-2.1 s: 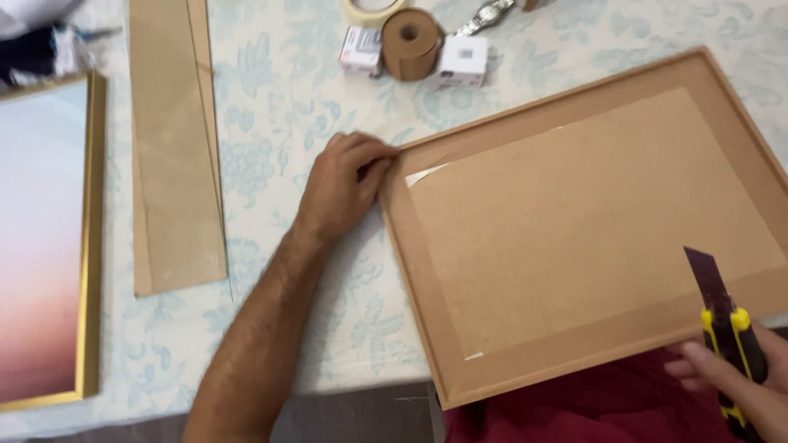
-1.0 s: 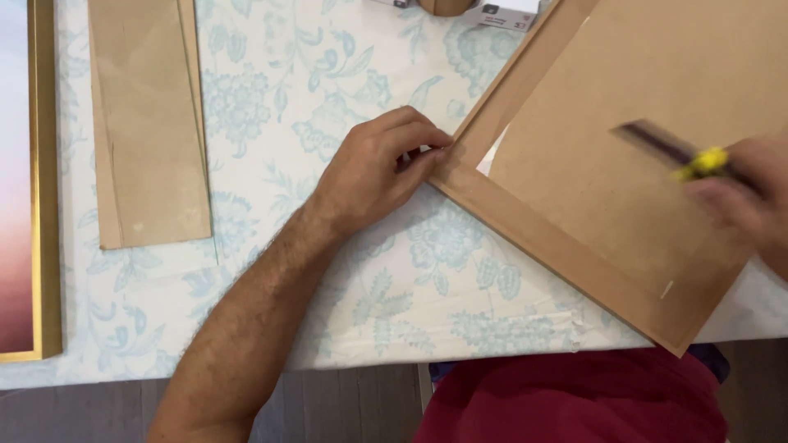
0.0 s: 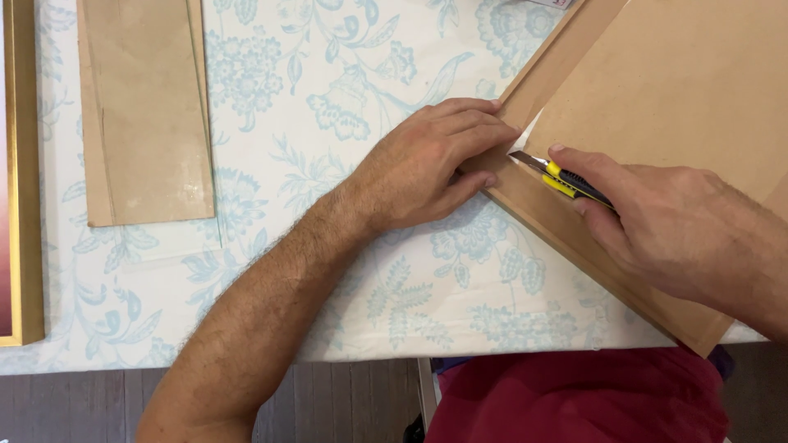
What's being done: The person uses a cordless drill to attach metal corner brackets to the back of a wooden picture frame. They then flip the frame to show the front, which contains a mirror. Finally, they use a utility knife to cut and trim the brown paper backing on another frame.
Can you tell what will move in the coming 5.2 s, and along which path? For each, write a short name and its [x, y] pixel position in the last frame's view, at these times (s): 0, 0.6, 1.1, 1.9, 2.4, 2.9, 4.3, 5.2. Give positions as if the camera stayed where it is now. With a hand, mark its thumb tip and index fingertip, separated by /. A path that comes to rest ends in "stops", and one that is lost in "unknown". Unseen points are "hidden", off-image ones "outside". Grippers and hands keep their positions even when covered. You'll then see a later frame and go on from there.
yellow and black utility knife: [574, 185] [571, 185] [562, 190] [567, 186] [573, 192] [581, 199] [601, 220] [584, 194]
left hand: [492, 177]/[517, 137] [493, 178]/[501, 148] [494, 185]/[504, 146] [499, 193]/[498, 142] [503, 193]/[497, 145] [502, 194]/[499, 144] [528, 206]/[528, 143] [507, 176]/[523, 138]
right hand: [594, 207]/[561, 157] [590, 205]/[560, 158] [579, 213]/[552, 160] [585, 211]/[559, 164] [590, 222]/[562, 162] [602, 227]/[575, 173] [589, 196]/[566, 176] [583, 212]/[578, 173]

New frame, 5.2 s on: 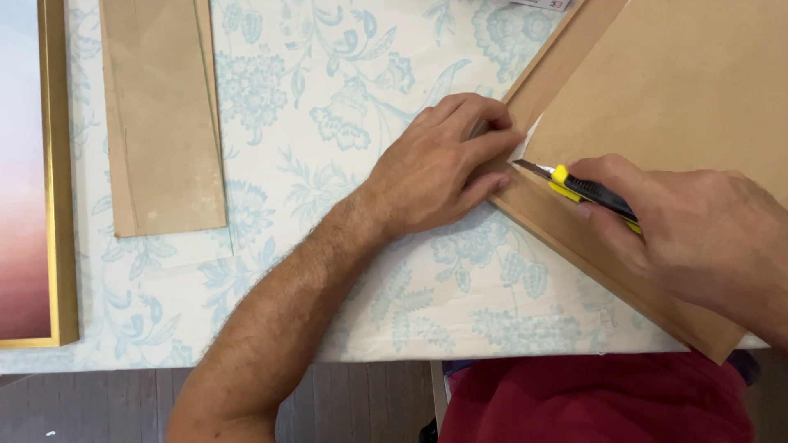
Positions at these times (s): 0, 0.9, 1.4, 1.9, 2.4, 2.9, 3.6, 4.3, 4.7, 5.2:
yellow and black utility knife: [589, 192] [573, 194] [573, 195] [598, 115] [567, 119] [565, 120] [580, 94] [602, 69] [647, 55] [722, 213]
long tapered white paper strip: [526, 140] [526, 140] [526, 140] [526, 140] [526, 140] [526, 140] [526, 140] [526, 140] [526, 140] [566, 111]
left hand: [507, 176]/[522, 138] [506, 187]/[517, 99] [504, 186]/[516, 105] [507, 189]/[533, 138] [508, 187]/[515, 152] [510, 188]/[512, 152] [512, 198]/[517, 133] [512, 198]/[513, 139] [504, 188]/[512, 137] [512, 136]/[511, 132]
right hand: [588, 210]/[583, 171] [583, 215]/[574, 179] [596, 218]/[601, 204] [642, 87]/[587, 95] [615, 91]/[557, 101] [608, 89]/[559, 101] [620, 67]/[572, 86] [654, 32]/[587, 63] [664, 66]/[636, 44] [723, 236]/[700, 193]

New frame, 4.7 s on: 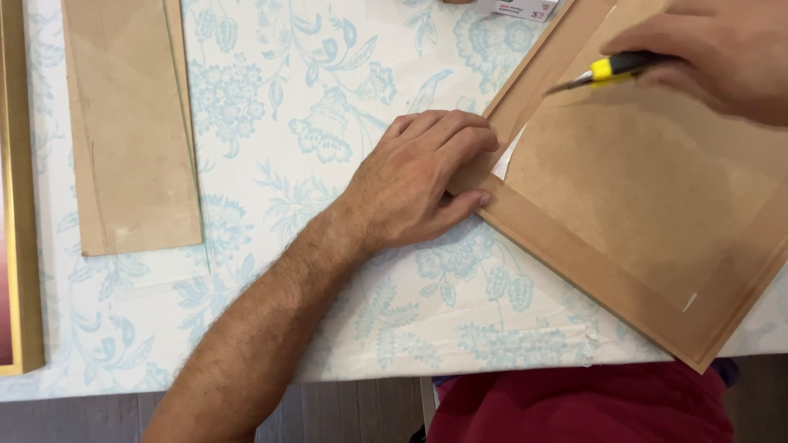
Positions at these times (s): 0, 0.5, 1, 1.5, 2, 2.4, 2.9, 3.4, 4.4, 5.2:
wooden picture frame with brown paper backing: [707, 123] [707, 123] [707, 123] [707, 123] [707, 123] [699, 137] [619, 155] [602, 167] stops
yellow and black utility knife: [624, 64] [693, 220] [681, 200] outside outside outside [617, 253] [520, 291] [503, 292] [521, 279]
long tapered white paper strip: [506, 159] [534, 128] [419, 130] [293, 137] stops
left hand: [486, 199]/[492, 147] [493, 147]/[492, 143] [436, 73]/[441, 83] [439, 209]/[447, 202] [765, 339]/[729, 362] [643, 389]/[611, 397] [448, 366]/[429, 353] [450, 370]/[402, 310] stops
right hand: [641, 75]/[613, 52] [701, 242]/[678, 200] [694, 207]/[667, 163] outside outside outside [654, 281]/[607, 239] [554, 310]/[507, 282] [570, 306]/[502, 284] [588, 301]/[523, 272]

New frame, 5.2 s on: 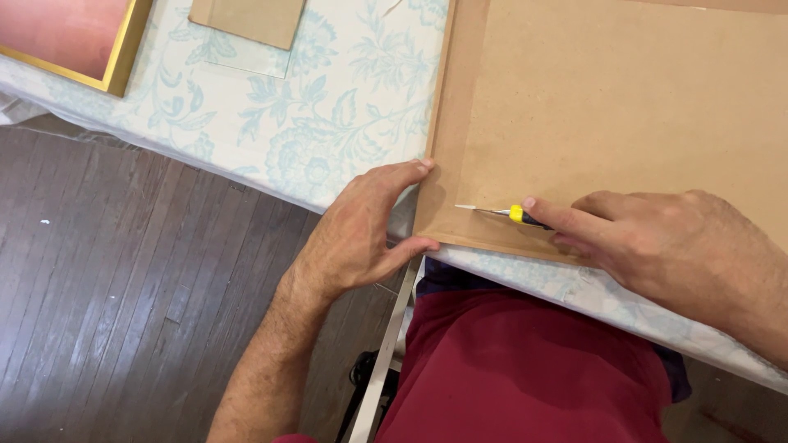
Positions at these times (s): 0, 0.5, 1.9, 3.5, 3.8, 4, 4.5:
wooden picture frame with brown paper backing: [662, 116] [662, 116] [662, 116] hidden [637, 130] [635, 159] [643, 162]
yellow and black utility knife: [533, 218] [575, 228] [575, 221] outside stops
left hand: [438, 246]/[424, 168] [456, 254]/[448, 200] [466, 213]/[469, 202] [333, 109]/[300, 64] [413, 152]/[397, 120] [410, 150]/[403, 118] [414, 140]/[406, 108]
right hand: [584, 255]/[540, 207] [587, 237]/[555, 204] [589, 225]/[558, 204] unknown

